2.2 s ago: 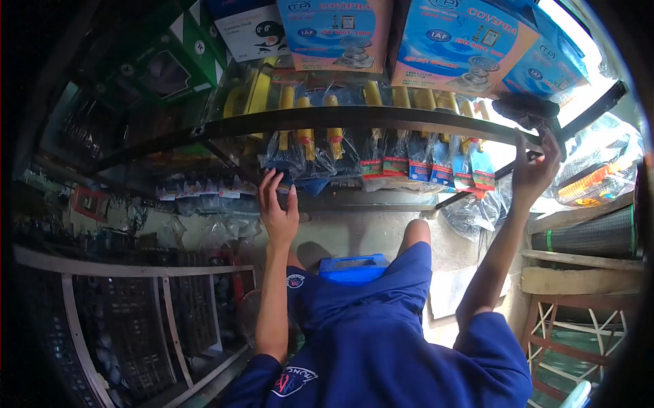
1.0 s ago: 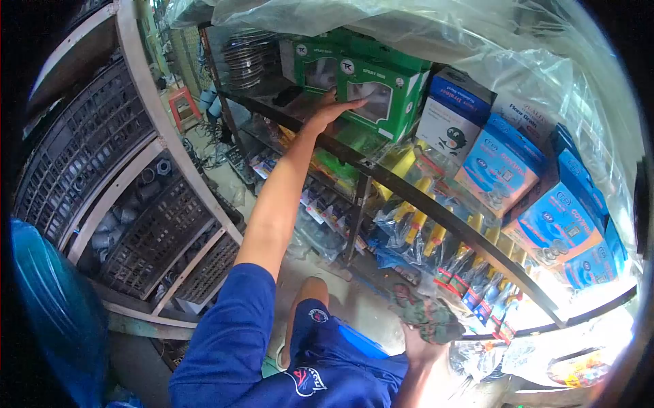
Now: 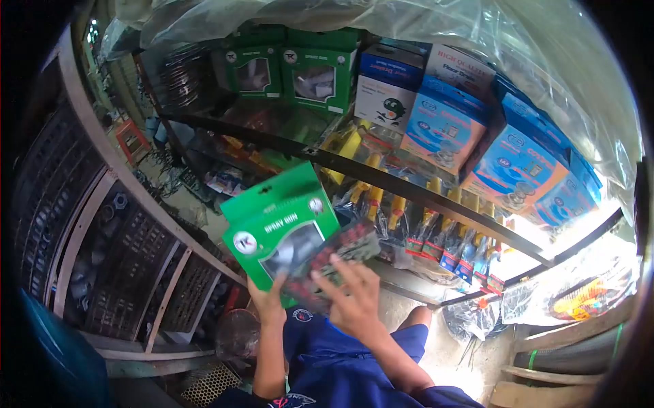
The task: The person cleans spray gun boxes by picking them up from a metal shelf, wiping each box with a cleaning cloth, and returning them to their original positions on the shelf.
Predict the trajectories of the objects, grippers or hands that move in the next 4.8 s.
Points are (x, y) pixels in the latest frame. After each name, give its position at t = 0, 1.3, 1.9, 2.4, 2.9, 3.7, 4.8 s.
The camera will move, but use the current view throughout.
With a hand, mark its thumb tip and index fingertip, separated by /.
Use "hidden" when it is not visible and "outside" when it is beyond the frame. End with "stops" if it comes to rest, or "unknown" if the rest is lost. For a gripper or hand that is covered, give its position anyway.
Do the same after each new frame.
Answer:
patterned cleaning cloth: (332, 260) (408, 260) (388, 265) (383, 260) (361, 262) (380, 252) (387, 285)
green spray gun box: (286, 237) (365, 289) (356, 286) (369, 296) (358, 271) (357, 275) (356, 299)
left hand: (278, 271)/(259, 253) (349, 305)/(336, 293) (338, 301)/(327, 291) (351, 306)/(338, 300) (325, 281)/(325, 278) (329, 280)/(328, 274) (330, 303)/(326, 292)
right hand: (326, 297)/(320, 276) (381, 283)/(404, 257) (361, 301)/(379, 271) (366, 282)/(378, 254) (343, 306)/(349, 275) (365, 294)/(373, 264) (376, 278)/(372, 261)

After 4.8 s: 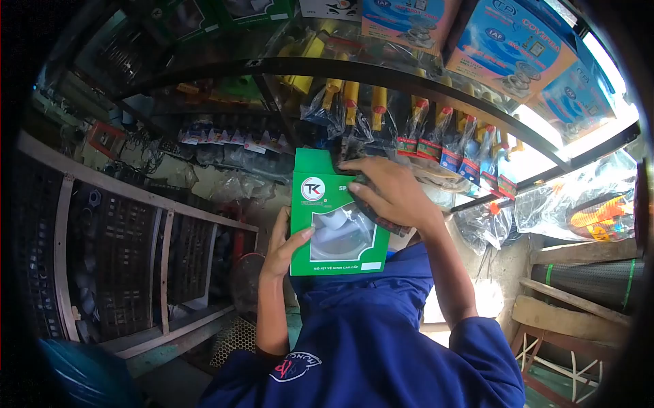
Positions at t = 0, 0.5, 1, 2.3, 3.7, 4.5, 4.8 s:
patterned cleaning cloth: (373, 194) (365, 184) (387, 177) (384, 199) (382, 188) (389, 193) (393, 177)
green spray gun box: (337, 218) (328, 224) (341, 215) (360, 234) (331, 197) (342, 204) (327, 189)
left hand: (311, 228)/(306, 215) (289, 231)/(295, 203) (295, 221)/(311, 209) (331, 239)/(330, 200) (296, 216)/(301, 209) (316, 224)/(308, 212) (299, 210)/(305, 204)
right hand: (358, 187)/(350, 167) (364, 187)/(350, 168) (384, 176)/(388, 145) (374, 223)/(362, 176) (386, 194)/(379, 159) (386, 181)/(384, 149) (383, 200)/(385, 177)

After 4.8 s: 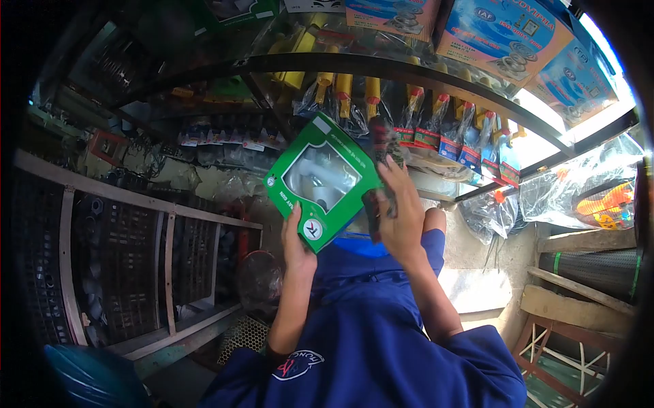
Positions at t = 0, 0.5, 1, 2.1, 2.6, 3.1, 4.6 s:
patterned cleaning cloth: (385, 168) (331, 182) (358, 212) (315, 203) (314, 191) (333, 216) (337, 215)
green spray gun box: (322, 184) (337, 198) (347, 210) (358, 186) (360, 187) (364, 175) (366, 182)
left hand: (295, 207)/(300, 200) (323, 218)/(313, 208) (313, 214)/(290, 195) (341, 216)/(298, 185) (319, 180)/(289, 163) (337, 203)/(328, 197) (353, 207)/(336, 194)
right hand: (377, 193)/(377, 169) (353, 213)/(344, 163) (385, 196)/(383, 182) (400, 198)/(385, 186) (389, 209)/(384, 192) (387, 205)/(392, 191) (385, 214)/(383, 201)

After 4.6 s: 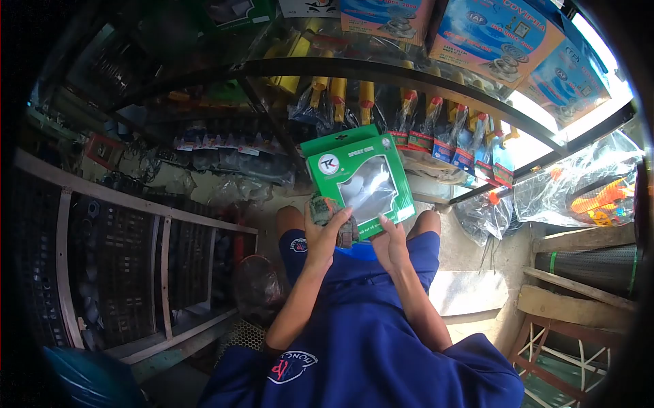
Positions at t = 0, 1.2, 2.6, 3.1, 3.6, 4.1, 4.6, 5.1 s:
patterned cleaning cloth: (332, 217) (354, 214) (347, 180) (372, 203) (327, 206) (333, 192) (374, 222) (342, 227)
left hand: (348, 209)/(331, 197) (381, 266)/(368, 216) (373, 214)/(353, 169) (394, 229)/(379, 181) (364, 231)/(344, 205) (366, 206)/(330, 159) (396, 271)/(393, 227) (365, 242)/(344, 207)

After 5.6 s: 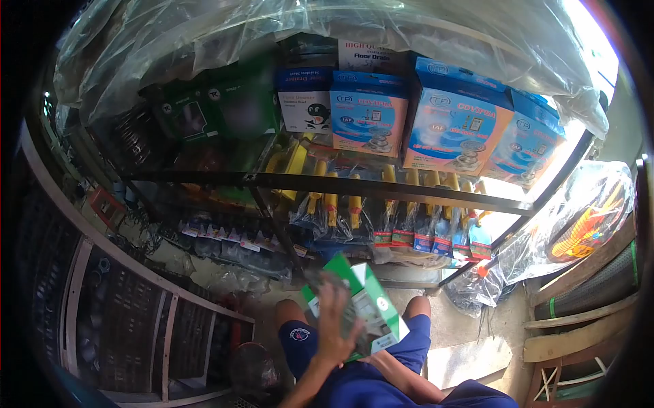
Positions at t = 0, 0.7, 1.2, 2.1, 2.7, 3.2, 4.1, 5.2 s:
patterned cleaning cloth: (332, 301) (361, 303) (334, 302) (302, 322) (317, 333) (291, 337) (311, 360) (293, 369)
green spray gun box: hidden hidden hidden (326, 308) (276, 238) (139, 166) (165, 316) (129, 326)
left hand: (368, 324)/(347, 292) (389, 341)/(376, 303) (349, 304)/(323, 279) (299, 302)/(296, 297) (315, 328)/(317, 319) (288, 331)/(285, 321) (313, 353)/(305, 344) (296, 352)/(292, 343)

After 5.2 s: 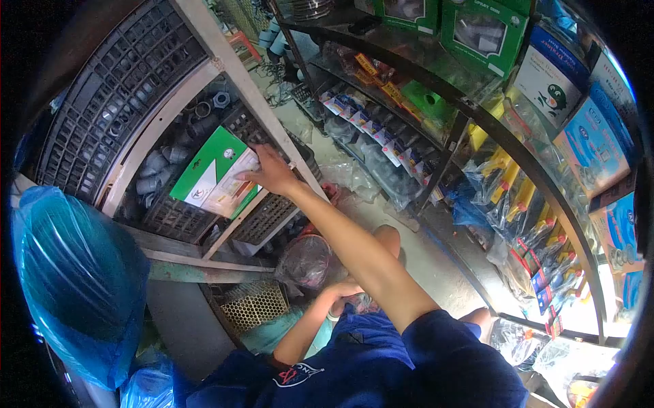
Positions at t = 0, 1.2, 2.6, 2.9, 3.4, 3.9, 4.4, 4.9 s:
patterned cleaning cloth: (357, 302) (460, 280) (457, 308) (468, 311) (523, 300) (447, 288) (471, 280) (466, 278)
green spray gun box: (218, 175) (235, 174) stops
green spray gun box: (482, 33) (482, 33) (485, 41) (472, 78) (443, 227) (454, 283) (464, 301) (460, 302)
left hand: (374, 291)/(374, 277) (471, 112)/(468, 95) (470, 55)/(457, 39) (439, 97)/(430, 76) (407, 245)/(406, 224) (424, 288)/(425, 273) (446, 312)/(446, 279) (439, 310)/(438, 289)
right hand: (241, 176)/(254, 146) (476, 279)/(477, 263) (468, 308)/(468, 299) (476, 318)/(481, 303) (507, 314)/(528, 308) (440, 300)/(461, 285) (468, 281)/(486, 267) (461, 283)/(476, 270)

